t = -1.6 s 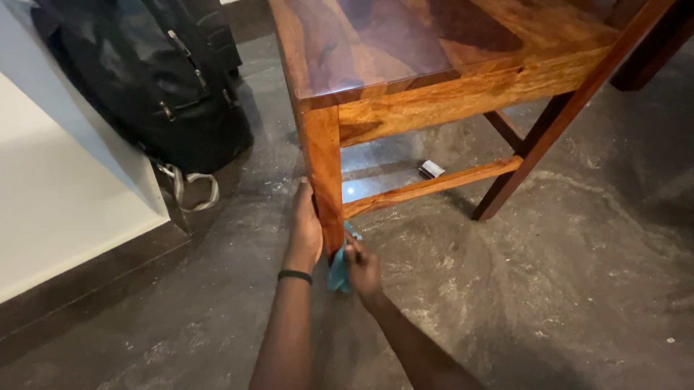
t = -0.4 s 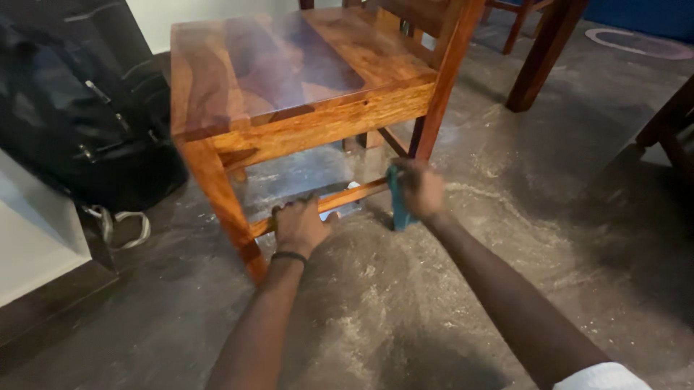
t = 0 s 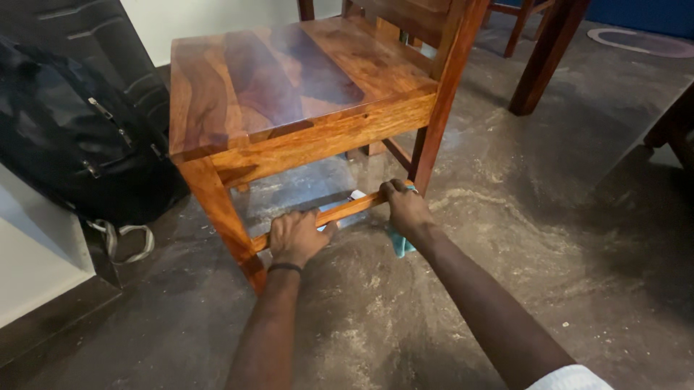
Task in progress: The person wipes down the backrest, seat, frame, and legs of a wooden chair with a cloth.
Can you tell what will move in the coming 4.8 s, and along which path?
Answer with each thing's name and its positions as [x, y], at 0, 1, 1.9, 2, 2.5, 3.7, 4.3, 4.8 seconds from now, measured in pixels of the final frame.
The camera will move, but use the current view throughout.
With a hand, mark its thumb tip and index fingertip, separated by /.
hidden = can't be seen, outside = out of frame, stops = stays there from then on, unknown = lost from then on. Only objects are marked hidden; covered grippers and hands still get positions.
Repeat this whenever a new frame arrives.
wooden chair with slotted backrest: [320, 114] [272, 121] [301, 121] [307, 115] [308, 99] [296, 83] [295, 82] [295, 70]
teal cleaning cloth: [401, 236] [375, 286] [411, 246] [403, 245] [361, 209] outside outside hidden
left hand: [334, 224]/[314, 217] [340, 224]/[319, 187] [351, 226]/[347, 226] [321, 236]/[317, 233] [238, 213]/[214, 193] outside outside/[129, 1] outside
right hand: [397, 206]/[383, 189] [376, 251]/[356, 244] [413, 218]/[398, 209] [401, 214]/[389, 203] [358, 163]/[359, 148] outside unknown

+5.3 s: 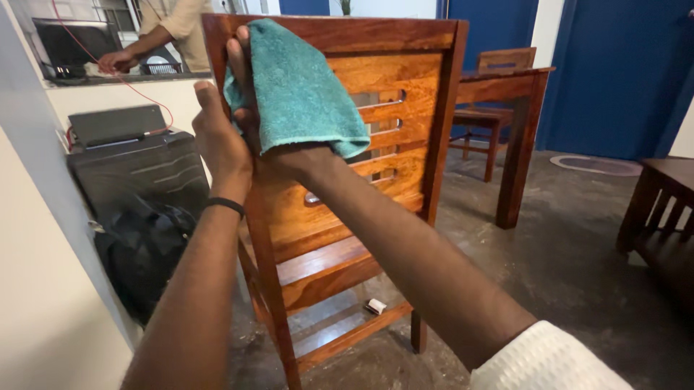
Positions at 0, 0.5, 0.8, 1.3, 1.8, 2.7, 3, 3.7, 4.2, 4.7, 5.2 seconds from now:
wooden chair with slotted backrest: [331, 227] [349, 215] [339, 203] [339, 218] [334, 213] [338, 224] [340, 222] [338, 227] [345, 222] [335, 226] [339, 237]
teal cleaning cloth: [300, 92] [303, 192] [308, 210] [302, 229] [325, 255] [447, 213] [445, 218] [412, 258] [353, 279] [307, 232] [290, 195]
left hand: [199, 82]/[240, 109] [210, 109]/[246, 127] [231, 178]/[247, 203] [242, 214]/[256, 225] [244, 218]/[258, 239] [240, 226]/[248, 248] [241, 227]/[247, 250] [242, 227]/[252, 246] [247, 224]/[258, 238] [244, 227]/[263, 226] [239, 233]/[268, 224]
right hand: [234, 113]/[236, 44] [282, 182]/[265, 155] [273, 193]/[268, 163] [259, 206]/[263, 195] [313, 223]/[287, 221] [442, 192]/[421, 186] [416, 212]/[415, 205] [377, 245]/[380, 249] [321, 277]/[311, 266] [270, 244]/[258, 224] [245, 193]/[230, 170]

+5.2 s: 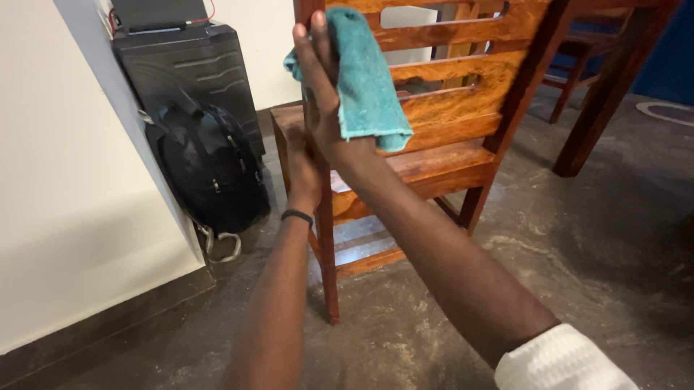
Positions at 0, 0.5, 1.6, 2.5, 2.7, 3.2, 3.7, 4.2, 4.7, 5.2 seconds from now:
teal cleaning cloth: [363, 85] [366, 206] [488, 198] [543, 136] [530, 155] [491, 227] [475, 260] [469, 289] [453, 285] [458, 227]
left hand: [298, 126]/[325, 123] [284, 130]/[321, 128] [289, 141]/[313, 139] [281, 144]/[306, 140] [281, 144]/[305, 134] [279, 143]/[301, 135] [281, 146]/[301, 152] [279, 152]/[298, 154] [293, 156]/[307, 167] [312, 258]/[308, 250]
right hand: [311, 78]/[302, 41] [326, 191]/[319, 170] [447, 180]/[448, 174] [510, 136]/[533, 107] [501, 148]/[513, 120] [472, 229]/[484, 202] [456, 269]/[469, 241] [443, 300]/[458, 274] [460, 269]/[458, 262] [463, 245]/[456, 223]

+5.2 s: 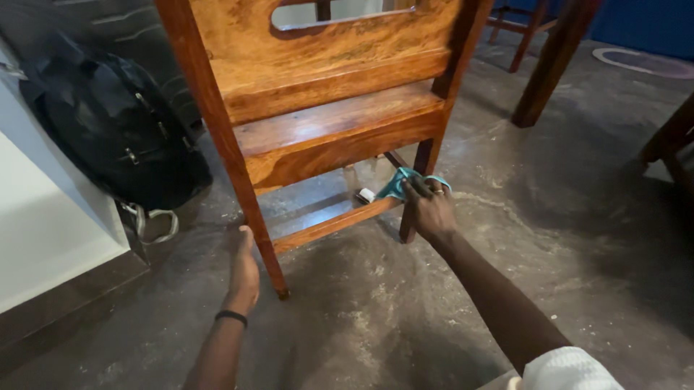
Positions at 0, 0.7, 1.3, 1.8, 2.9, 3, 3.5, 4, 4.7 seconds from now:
wooden chair with slotted backrest: [331, 103] [340, 117] [345, 120] [345, 122] [351, 122] [352, 121] [350, 126] [347, 130] [335, 123]
teal cleaning cloth: [406, 184] [366, 212] [313, 227] [285, 253] [281, 220] [286, 223] [314, 269] [317, 288] [371, 282]
left hand: [243, 228]/[243, 219] [247, 228]/[260, 224] [248, 230]/[259, 224] [247, 228]/[273, 219] [245, 229]/[269, 222] [238, 228]/[264, 220] [235, 226]/[258, 218] stops
right hand: [411, 203]/[404, 179] [373, 212]/[365, 204] [317, 231]/[311, 225] [285, 241]/[287, 232] [263, 241]/[243, 229] [268, 250]/[250, 241] [285, 290]/[279, 278] [292, 311]/[285, 307] [380, 236]/[376, 238]

